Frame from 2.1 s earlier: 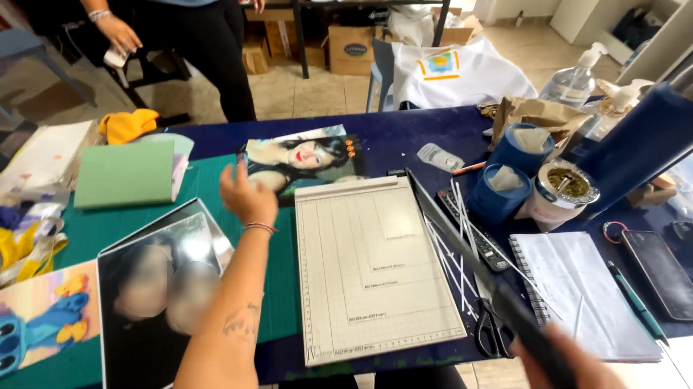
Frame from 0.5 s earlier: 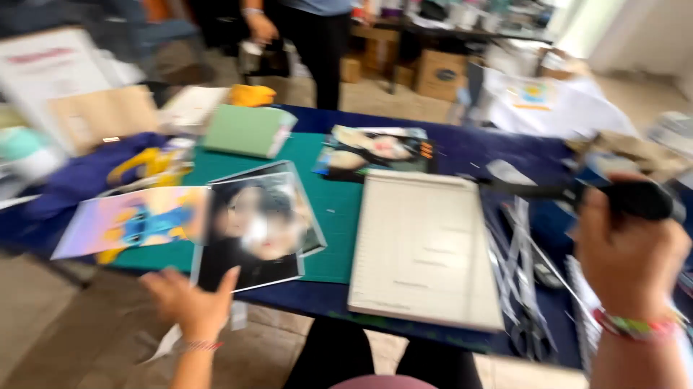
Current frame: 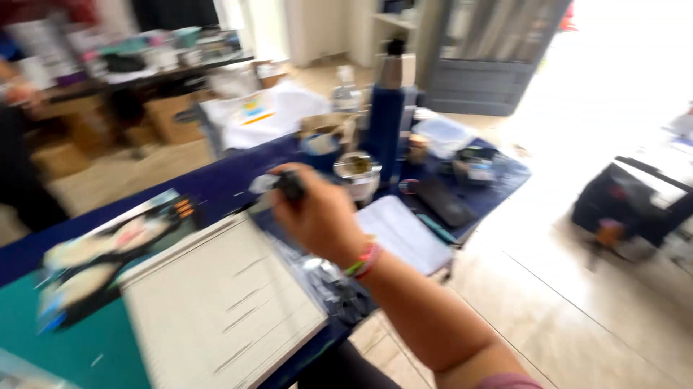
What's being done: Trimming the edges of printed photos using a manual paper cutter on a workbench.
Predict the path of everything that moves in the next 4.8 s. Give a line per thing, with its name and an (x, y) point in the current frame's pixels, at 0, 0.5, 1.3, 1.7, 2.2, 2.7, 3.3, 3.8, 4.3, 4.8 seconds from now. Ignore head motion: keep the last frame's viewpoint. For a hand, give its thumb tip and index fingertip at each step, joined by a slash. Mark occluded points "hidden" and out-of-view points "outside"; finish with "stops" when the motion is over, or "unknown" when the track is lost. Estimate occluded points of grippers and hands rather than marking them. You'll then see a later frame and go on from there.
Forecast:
dark photo of a woman and child: hidden hidden (224, 323) (214, 317) (215, 311) stops
paper cutter's black blade arm: (281, 194) (279, 196) (267, 206) (282, 229) (306, 269) (312, 276) (309, 276) stops
right hand: (275, 195)/(273, 167) (268, 202)/(279, 175) (276, 200)/(278, 189) (296, 232)/(298, 215) (322, 284)/(326, 273) (330, 293)/(335, 282) (327, 294)/(332, 281) stops

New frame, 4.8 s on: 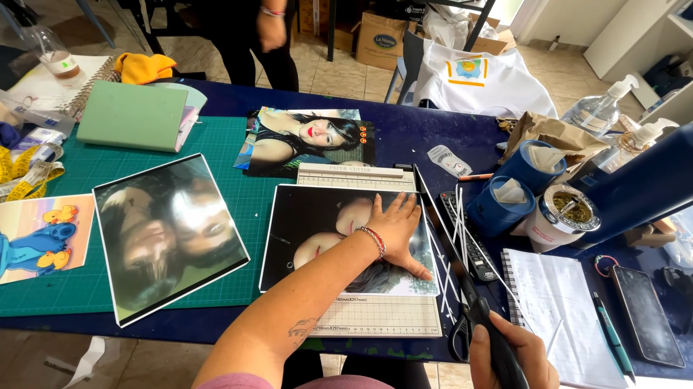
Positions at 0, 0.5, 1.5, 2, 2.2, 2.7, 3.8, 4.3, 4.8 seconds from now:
dark photo of a woman and child: (348, 240) (347, 241) (349, 241) (351, 243) (351, 241) (339, 251) (307, 264) (346, 248) (349, 243)
paper cutter's black blade arm: (470, 292) (470, 294) (473, 298) (467, 297) (452, 307) (465, 305) (504, 246) (497, 270) (478, 290)
left hand: (431, 283)/(419, 205) (431, 284)/(419, 208) (432, 286)/(421, 208) (433, 286)/(421, 208) (431, 288)/(420, 208) (425, 282)/(407, 211) (376, 285)/(375, 236) (422, 271)/(409, 208) (426, 271)/(414, 207)
right hand: (479, 327)/(493, 322) (482, 330)/(496, 326) (486, 334)/(501, 330) (477, 349)/(492, 341) (456, 366)/(475, 359) (470, 352)/(487, 342) (523, 253)/(533, 251) (513, 287)/(526, 279) (491, 328)/(501, 319)

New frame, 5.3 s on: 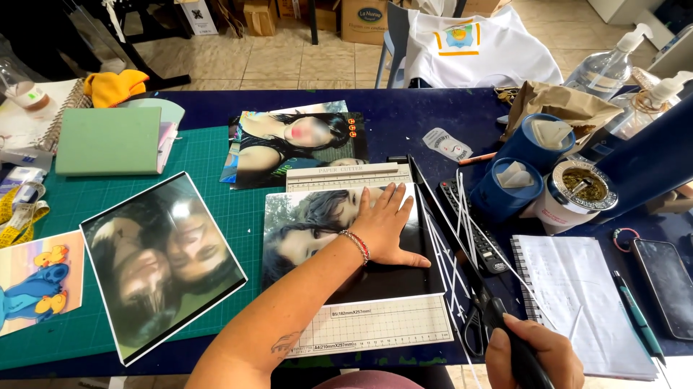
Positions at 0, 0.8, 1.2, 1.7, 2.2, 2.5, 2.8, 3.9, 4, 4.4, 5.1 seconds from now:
dark photo of a woman and child: (349, 244) (350, 243) (349, 243) (349, 245) (340, 255) (312, 297) (325, 283) (376, 259) stops
paper cutter's black blade arm: (483, 290) (483, 295) (486, 302) (455, 302) (464, 310) (493, 259) (510, 193) (513, 158) (514, 158) (518, 169) (518, 173)
left hand: (430, 267)/(410, 198) (431, 268)/(412, 197) (430, 266)/(412, 197) (430, 269)/(412, 199) (423, 267)/(402, 202) (352, 242)/(340, 214) (369, 279)/(366, 236) (424, 250)/(409, 204) stops
right hand: (498, 333)/(511, 326) (501, 338)/(516, 330) (503, 339)/(520, 331) (471, 368)/(489, 360) (475, 355)/(492, 347) (509, 277)/(525, 268) (535, 178)/(546, 184) (547, 123)/(560, 130) (546, 123)/(560, 130) (545, 137)/(556, 146) (549, 143)/(559, 152)

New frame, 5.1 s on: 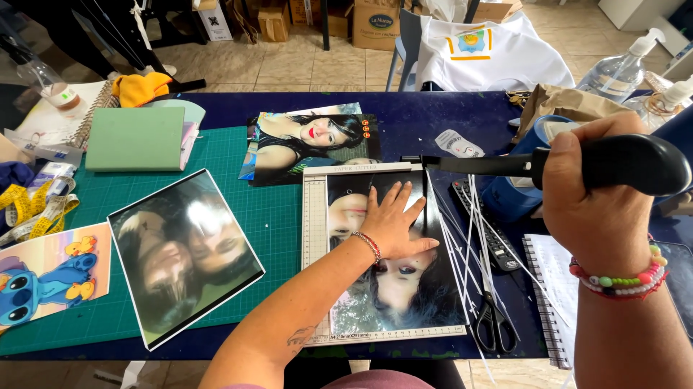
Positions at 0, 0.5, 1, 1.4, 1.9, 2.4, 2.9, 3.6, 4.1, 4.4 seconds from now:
dark photo of a woman and child: (398, 246) (402, 241) (404, 242) (397, 243) (394, 245) (396, 252) (401, 257) (364, 329) (317, 306) (320, 301)
paper cutter's black blade arm: (537, 165) (539, 165) (538, 170) (531, 191) (506, 282) (480, 299) (467, 294) (532, 230) (532, 184) (538, 191)
right hand: (568, 136)/(577, 145) (572, 135)/(580, 142) (567, 141)/(576, 150) (564, 172)/(572, 182) (524, 313)/(540, 300) outside/(511, 339) outside/(491, 349) (583, 221)/(616, 194) (602, 145)/(625, 105) (595, 154)/(615, 113)

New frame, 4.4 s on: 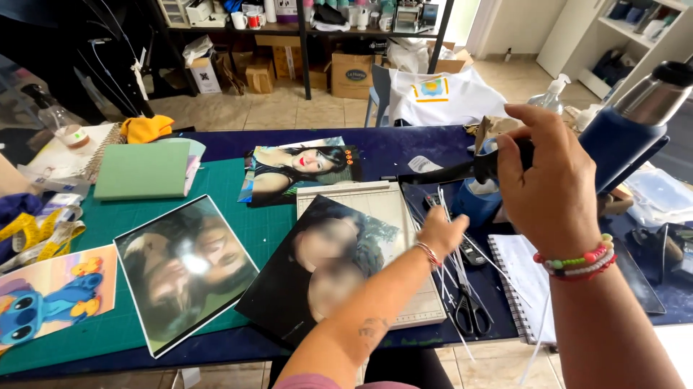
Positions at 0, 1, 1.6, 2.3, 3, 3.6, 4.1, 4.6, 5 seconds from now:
dark photo of a woman and child: (323, 270) (378, 254) (381, 242) stops
left hand: (467, 219)/(451, 223) (425, 260)/(396, 211) (425, 251)/(395, 205) stops
right hand: (507, 139)/(512, 111) (508, 123)/(509, 107) (507, 127)/(506, 110) (506, 128)/(511, 125) (505, 126)/(514, 137) (508, 123)/(512, 136) (507, 125)/(509, 137) (508, 124)/(513, 136) (507, 125)/(505, 115)

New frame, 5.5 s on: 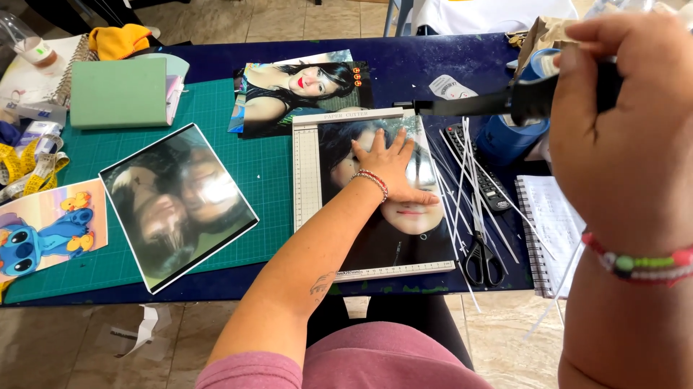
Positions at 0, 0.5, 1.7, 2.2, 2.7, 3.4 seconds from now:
dark photo of a woman and child: (383, 192) (383, 192) (341, 187) (302, 39) (283, 98) (276, 93)
paper cutter's black blade arm: (513, 100) (458, 231) (437, 222) (437, 222) (501, 211) (525, 138)
left hand: (440, 202)/(413, 142) (440, 208)/(418, 140) (273, 233)/(278, 224) (261, 89)/(284, 76) (214, 137)/(248, 125) (497, 178)/(470, 179)
right hand: (580, 51)/(577, 37) (487, 307)/(489, 280) unknown

